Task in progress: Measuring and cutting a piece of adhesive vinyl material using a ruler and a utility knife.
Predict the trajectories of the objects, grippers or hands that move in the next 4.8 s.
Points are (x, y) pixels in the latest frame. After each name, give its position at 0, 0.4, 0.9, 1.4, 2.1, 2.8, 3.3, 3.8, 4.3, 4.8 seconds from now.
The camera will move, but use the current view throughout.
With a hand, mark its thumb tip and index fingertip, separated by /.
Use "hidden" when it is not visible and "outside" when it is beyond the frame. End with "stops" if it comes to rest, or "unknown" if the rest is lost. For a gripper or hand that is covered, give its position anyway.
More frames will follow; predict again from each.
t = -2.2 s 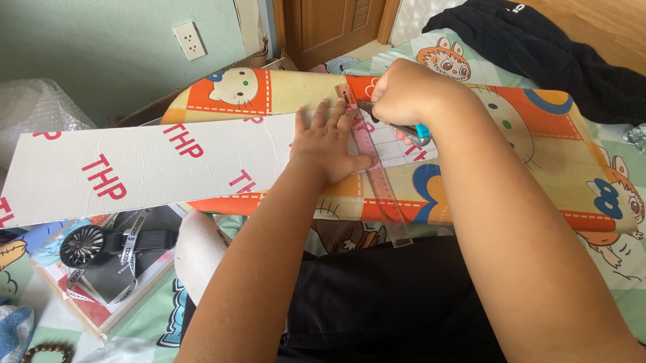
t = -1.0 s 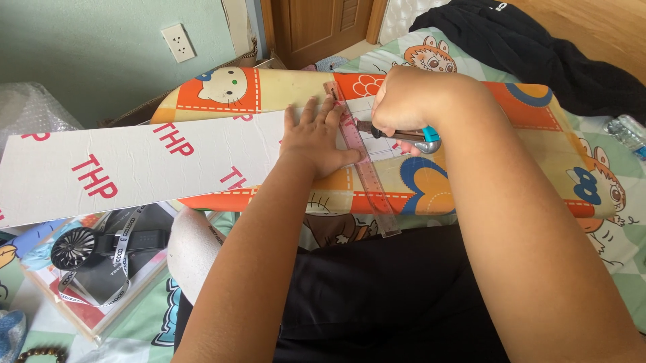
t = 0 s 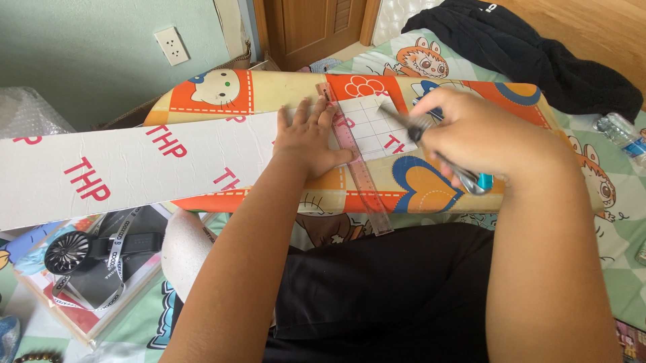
small white piece with drawn grid: (378, 127) (374, 125) (378, 120) (377, 112) (373, 106) (383, 117) (386, 115) (391, 116) stops
silver and teal utility knife: (436, 149) (420, 115) (427, 117) (422, 105) (405, 96) (431, 118) (426, 121) (430, 125) stops
right hand: (439, 149)/(423, 119) (398, 133)/(424, 117) (406, 130)/(428, 112) (400, 118)/(416, 95) (392, 112)/(402, 85) (415, 132)/(430, 110) (413, 136)/(422, 113) (417, 140)/(418, 119) stops

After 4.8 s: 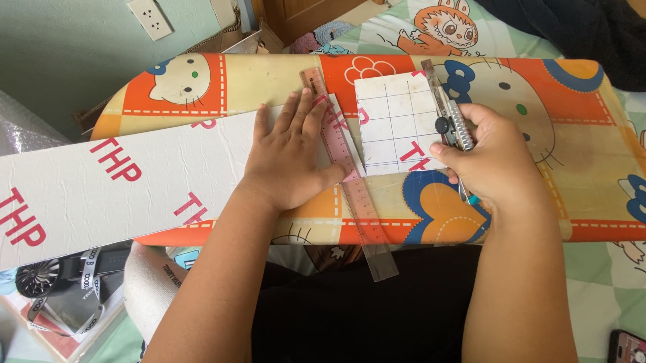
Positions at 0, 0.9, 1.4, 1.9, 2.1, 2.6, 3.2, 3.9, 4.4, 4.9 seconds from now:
long white THP-printed strip: (135, 184) (135, 184) (141, 175) (133, 201) (134, 202) (134, 152) (127, 154) stops
small white piece with drawn grid: (399, 124) (447, 109) (427, 105) (447, 92) (446, 93) (426, 84) (377, 80) (363, 81) (357, 77) (311, 47)
transparent pink ruler: (348, 173) (350, 174) (343, 178) (315, 174) (315, 175) (331, 173) stops
silver and teal utility knife: (452, 128) (502, 120) (479, 118) (497, 111) (496, 112) (479, 102) (437, 101) (457, 96) (434, 127) (476, 135)
left hand: (349, 166)/(323, 102) (349, 167)/(323, 101) (340, 171)/(325, 104) (313, 166)/(290, 106) (315, 166)/(283, 112) (326, 159)/(308, 95) (319, 120)/(335, 116) (337, 137)/(331, 126) (328, 131)/(325, 120) (289, 107)/(287, 93)
right hand: (437, 149)/(439, 118) (474, 141)/(486, 111) (455, 135)/(461, 108) (469, 121)/(482, 99) (468, 123)/(480, 99) (449, 121)/(464, 90) (406, 127)/(429, 80) (433, 105)/(457, 78) (418, 142)/(436, 110) (368, 147)/(385, 128)

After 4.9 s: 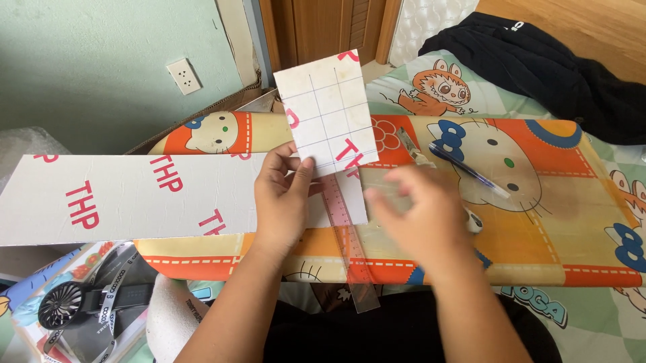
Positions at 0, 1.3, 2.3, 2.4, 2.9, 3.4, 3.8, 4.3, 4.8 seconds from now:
long white THP-printed strip: (172, 198) (237, 163) (493, 89) (543, 91) (518, 136) (564, 158) (566, 172) (563, 182) (563, 182)
small white piece with drawn grid: (326, 114) (312, 116) (321, 128) (328, 131) (333, 128) (330, 125) (330, 126) (320, 113) (380, 153)
transparent pink ruler: (340, 216) (320, 196) (318, 223) stops
left hand: (307, 160)/(305, 148) (288, 161)/(289, 149) (301, 165)/(302, 157) (305, 166)/(309, 159) (311, 161)/(313, 155) (308, 160)/(309, 151) (310, 161)/(310, 151) (298, 154)/(299, 143) (316, 162)/(331, 146)
right hand: (373, 194)/(387, 179) (330, 214)/(325, 189) (584, 161)/(591, 156) (609, 187)/(635, 165) (535, 198)/(519, 161) (514, 186)/(513, 182) (506, 184)/(511, 179) (482, 179)/(486, 165) (424, 166)/(431, 167)

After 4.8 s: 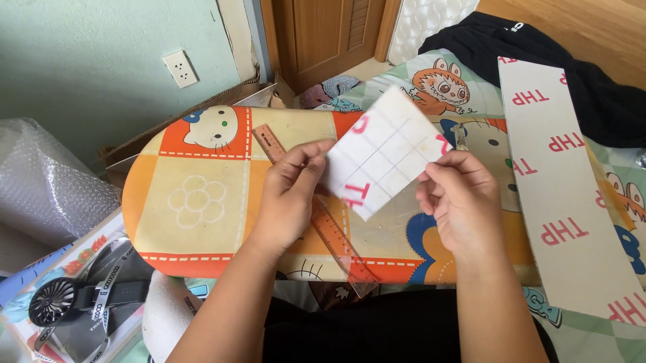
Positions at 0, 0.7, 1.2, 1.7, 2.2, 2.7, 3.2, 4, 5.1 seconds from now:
small white piece with drawn grid: (384, 151) (394, 189) (341, 143) (302, 126) (302, 127) (306, 126) (337, 166) (362, 139) (371, 142)
transparent pink ruler: (317, 212) (317, 212) (317, 212) (319, 206) (330, 203) (433, 115) (447, 118) (501, 145) (510, 151)
left hand: (319, 159)/(334, 143) (329, 174)/(356, 169) (294, 149)/(302, 149) (263, 143)/(273, 147) (264, 143)/(275, 140) (269, 145)/(280, 144) (307, 185)/(290, 173) (325, 173)/(326, 154) (331, 172)/(330, 150)
right hand: (428, 165)/(434, 166) (432, 160)/(430, 156) (465, 151)/(474, 128) (331, 231)/(350, 236) (344, 224)/(359, 223) (431, 170)/(426, 154) (439, 164)/(435, 151) (426, 164)/(451, 154) (445, 152)/(454, 149)

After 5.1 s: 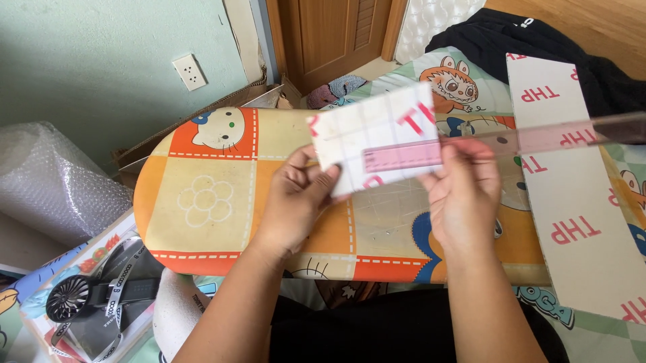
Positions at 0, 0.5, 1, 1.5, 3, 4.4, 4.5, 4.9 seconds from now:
small white piece with drawn grid: (376, 139) (327, 114) (285, 98) (355, 129) (391, 144) (388, 145) (380, 148) (372, 147)
transparent pink ruler: (510, 142) (362, 152) (348, 131) (424, 142) (463, 145) (473, 145) stops
left hand: (336, 169)/(335, 148) (294, 150)/(291, 133) (267, 140)/(255, 142) (316, 152)/(311, 143) (339, 174)/(345, 138) (336, 175)/(341, 144) (334, 176)/(337, 150) (338, 166)/(332, 151)
right hand: (450, 148)/(459, 145) (419, 184)/(416, 171) (417, 169)/(426, 202) (438, 146)/(451, 135) (438, 154)/(448, 147) (431, 155)/(445, 145) (425, 157)/(439, 148) (416, 161)/(430, 148)

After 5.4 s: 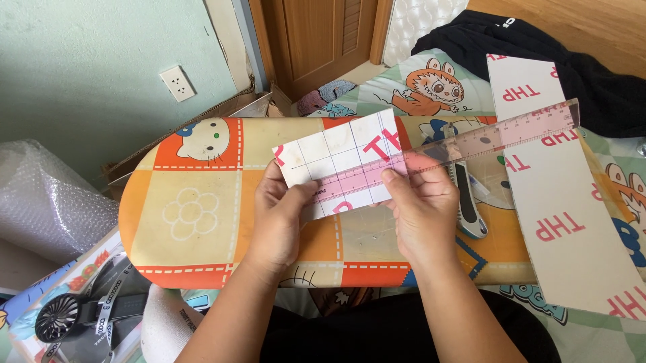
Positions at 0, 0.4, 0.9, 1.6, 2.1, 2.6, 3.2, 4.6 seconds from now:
small white piece with drawn grid: (341, 163) (342, 162) (342, 162) (342, 162) (342, 162) (343, 162) (342, 163) (316, 130)
left hand: (317, 180)/(308, 160) (328, 178)/(310, 161) (330, 180)/(310, 162) (331, 180)/(310, 161) (332, 181)/(311, 162) (332, 180)/(312, 161) (332, 182)/(314, 162) (285, 166)/(294, 155)
right hand: (387, 173)/(398, 158) (387, 172)/(399, 158) (387, 171)/(399, 157) (389, 171)/(400, 157) (388, 171)/(400, 158) (388, 171)/(400, 157) (388, 170)/(400, 159) (410, 160)/(415, 152)

